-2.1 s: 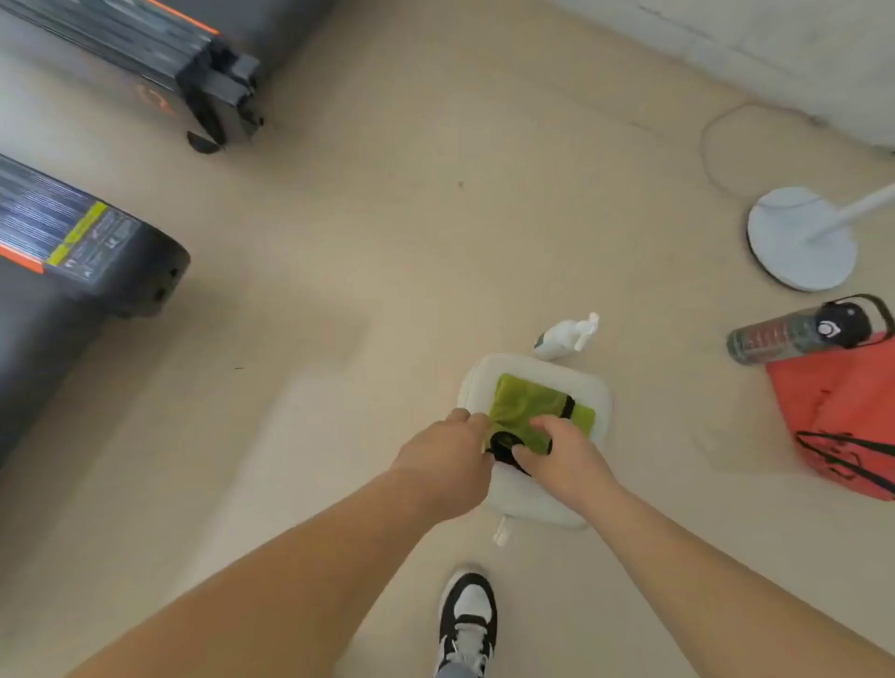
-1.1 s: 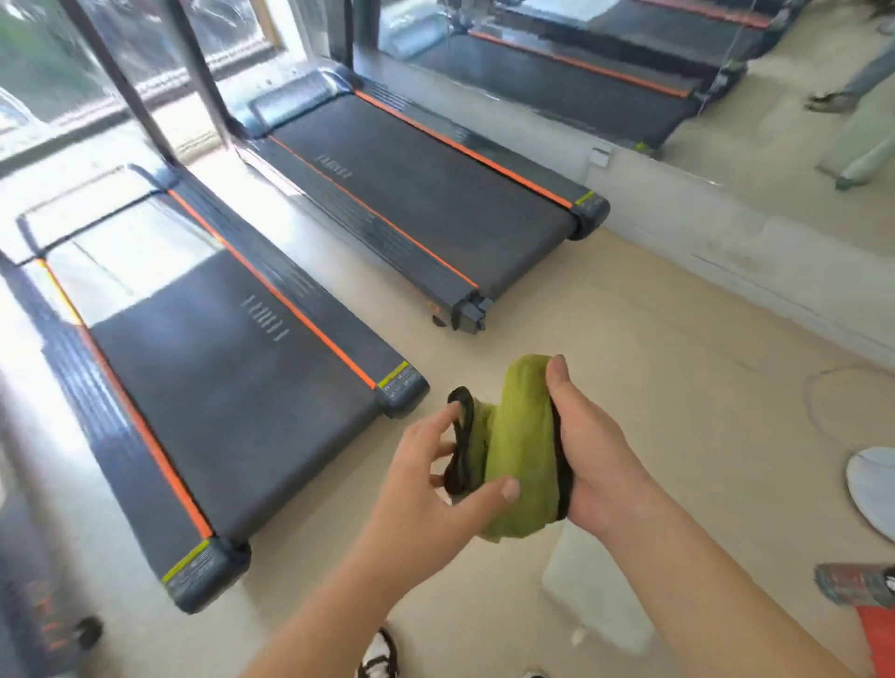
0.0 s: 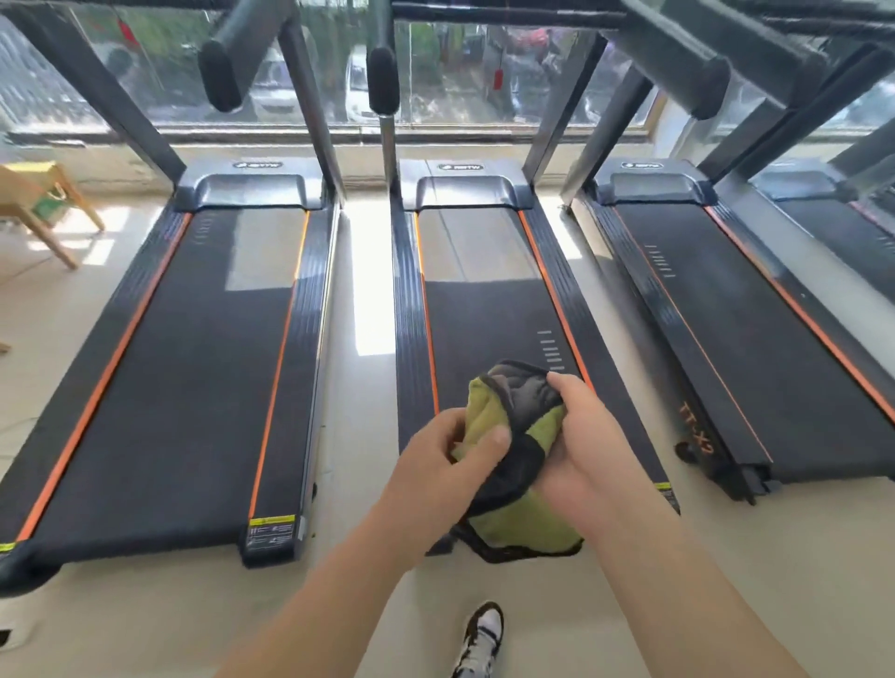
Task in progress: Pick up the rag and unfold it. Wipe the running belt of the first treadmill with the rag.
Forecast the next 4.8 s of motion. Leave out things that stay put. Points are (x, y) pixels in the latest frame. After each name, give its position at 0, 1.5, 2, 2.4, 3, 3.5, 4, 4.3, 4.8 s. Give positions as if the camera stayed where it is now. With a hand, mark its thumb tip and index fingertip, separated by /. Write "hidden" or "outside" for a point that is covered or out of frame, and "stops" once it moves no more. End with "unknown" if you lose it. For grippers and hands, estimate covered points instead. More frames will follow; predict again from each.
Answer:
green and gray rag: (515, 461) (435, 210) (477, 196) (491, 220) (486, 301) (449, 315) (425, 274) (423, 260) (440, 205)
left hand: (491, 411)/(500, 432) (432, 204)/(430, 220) (491, 199)/(494, 206) (517, 177)/(521, 206) (512, 290)/(504, 307) (465, 314)/(464, 323) (439, 266)/(439, 273) (437, 251)/(434, 262) (451, 198)/(448, 201)
right hand: (539, 380)/(507, 384) (470, 134)/(450, 140) (516, 138)/(498, 138) (550, 196)/(541, 217) (528, 323)/(516, 328) (481, 315)/(473, 317) (465, 264)/(460, 265) (462, 248)/(459, 250) (460, 238)/(460, 237)

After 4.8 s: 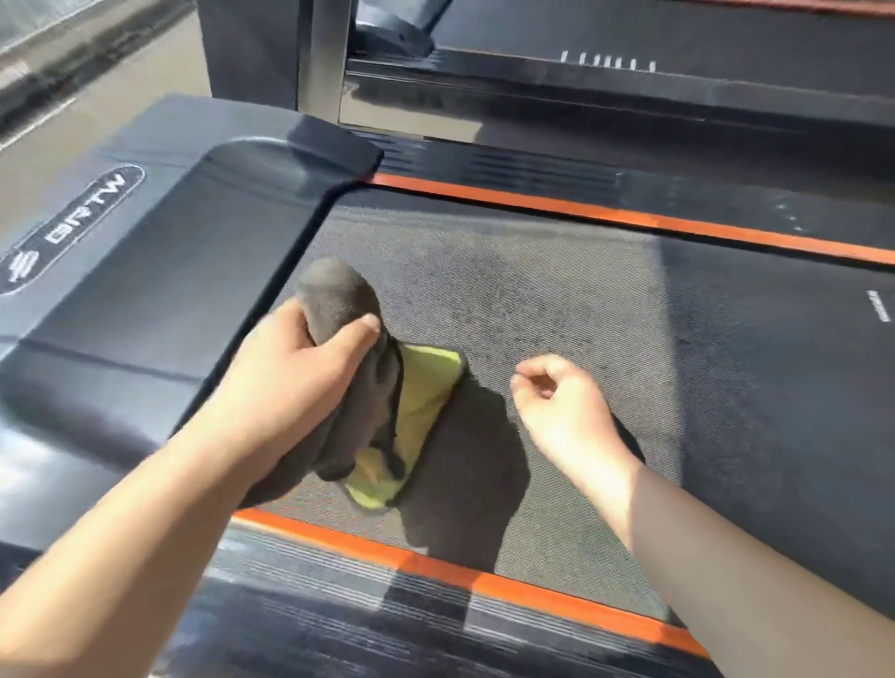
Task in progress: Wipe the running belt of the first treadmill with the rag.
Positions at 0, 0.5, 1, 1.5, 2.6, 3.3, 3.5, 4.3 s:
green and gray rag: (361, 391) (388, 426) (394, 415) (403, 316) (359, 300) (435, 412) (380, 346) (379, 349)
left hand: (376, 313)/(357, 334) (467, 500)/(438, 403) (442, 443)/(444, 394) (434, 318)/(423, 295) (389, 297)/(377, 290) (439, 431)/(445, 409) (425, 351)/(411, 347) (423, 353)/(412, 341)
right hand: (511, 378)/(513, 374) (473, 483)/(497, 388) (492, 498)/(497, 382) (515, 429)/(515, 325) (518, 431)/(515, 329) (520, 423)/(514, 325) (519, 431)/(514, 328) (515, 432)/(514, 330)

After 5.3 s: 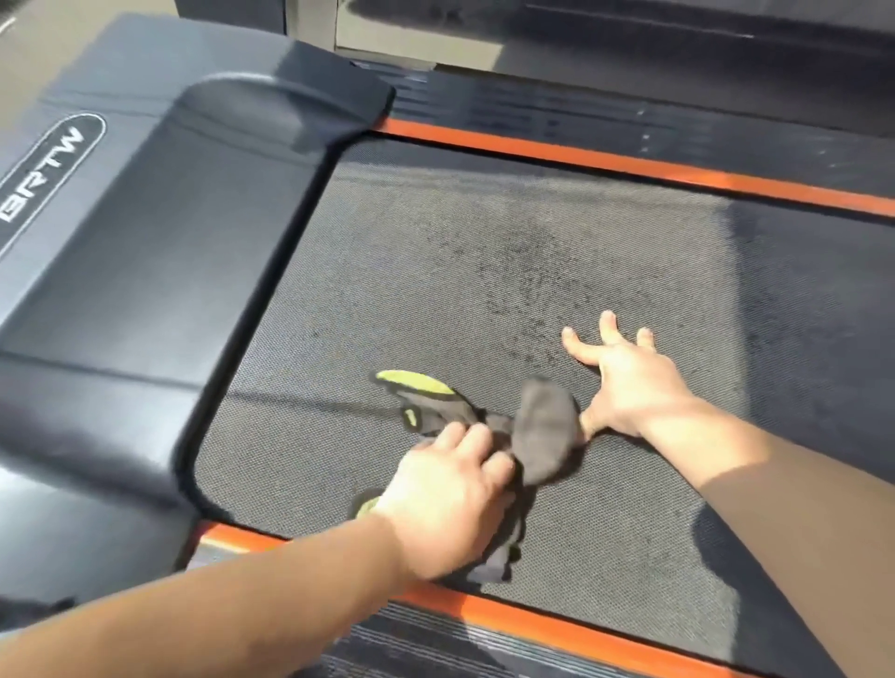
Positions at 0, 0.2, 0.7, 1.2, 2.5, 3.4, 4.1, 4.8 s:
green and gray rag: (475, 454) (441, 359) (479, 391) (530, 450) (607, 479) (702, 543) (590, 395) (696, 532)
left hand: (512, 495)/(502, 469) (453, 354)/(445, 335) (512, 405)/(498, 390) (583, 480)/(567, 457) (668, 529)/(665, 485) (725, 610)/(736, 558) (625, 411)/(613, 378) (708, 592)/(692, 569)
right hand: (567, 442)/(561, 325) (564, 448)/(563, 325) (623, 600)/(698, 469) (630, 603)/(683, 490) (707, 629)/(744, 542) (747, 622)/(729, 563) (726, 615)/(746, 534) (749, 628)/(728, 570)

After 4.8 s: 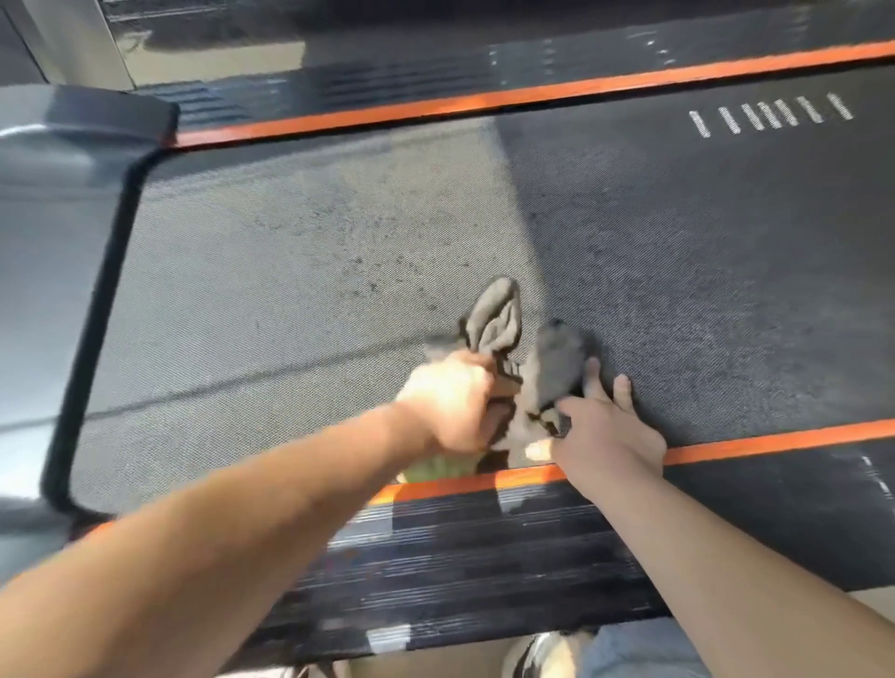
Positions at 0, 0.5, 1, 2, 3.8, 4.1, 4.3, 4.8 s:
green and gray rag: (496, 370) (431, 348) (421, 327) (352, 365) hidden (268, 380) (250, 393) (359, 277)
left hand: (509, 408)/(508, 401) (453, 357)/(437, 336) (435, 343)/(434, 335) (387, 381)/(375, 369) (264, 421)/(211, 347) stops
right hand: (565, 429)/(549, 396) (554, 431)/(547, 369) (566, 426)/(548, 364) (546, 431)/(547, 364) unknown

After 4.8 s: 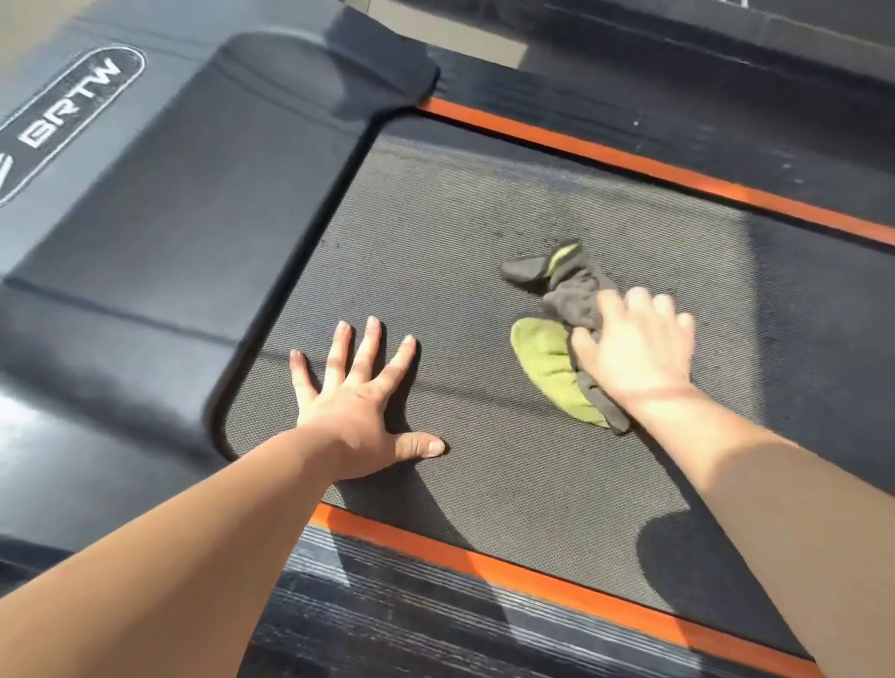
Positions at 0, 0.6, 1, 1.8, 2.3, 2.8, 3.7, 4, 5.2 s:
green and gray rag: (573, 328) (629, 301) (511, 368) (566, 327) (638, 324) (607, 305) (511, 364) (603, 308) (544, 333)
right hand: (579, 337)/(605, 318) (606, 316)/(639, 306) (532, 413)/(548, 387) (521, 344)/(549, 345) (608, 326)/(633, 328) (591, 318)/(618, 319) (527, 382)/(548, 374) (579, 315)/(601, 325) (515, 365)/(539, 366)

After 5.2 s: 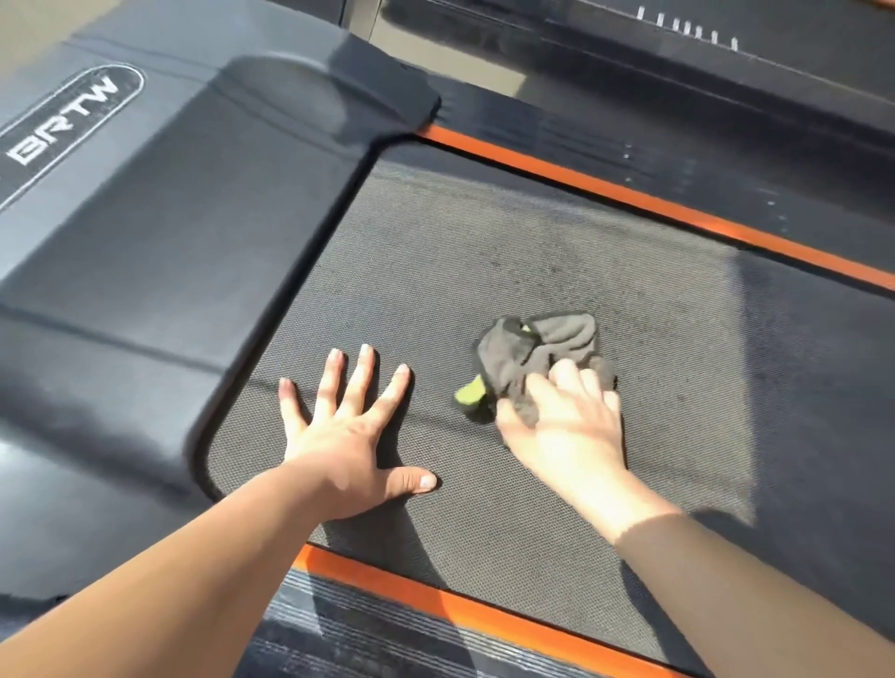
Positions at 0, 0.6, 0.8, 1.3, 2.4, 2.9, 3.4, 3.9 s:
green and gray rag: (538, 366) (492, 417) (634, 375) (576, 383) (602, 409) (699, 391) (694, 362) (697, 369)
left hand: (438, 478)/(402, 365) (441, 481)/(404, 364) (471, 464)/(473, 354) (523, 524)/(508, 376) (517, 522)/(511, 371) stops
right hand: (509, 399)/(534, 400) (516, 468)/(533, 451) (655, 392)/(676, 387) (546, 434)/(564, 421) (563, 434)/(579, 448) (676, 400)/(697, 409) (686, 384)/(708, 391) (708, 386)/(725, 394)

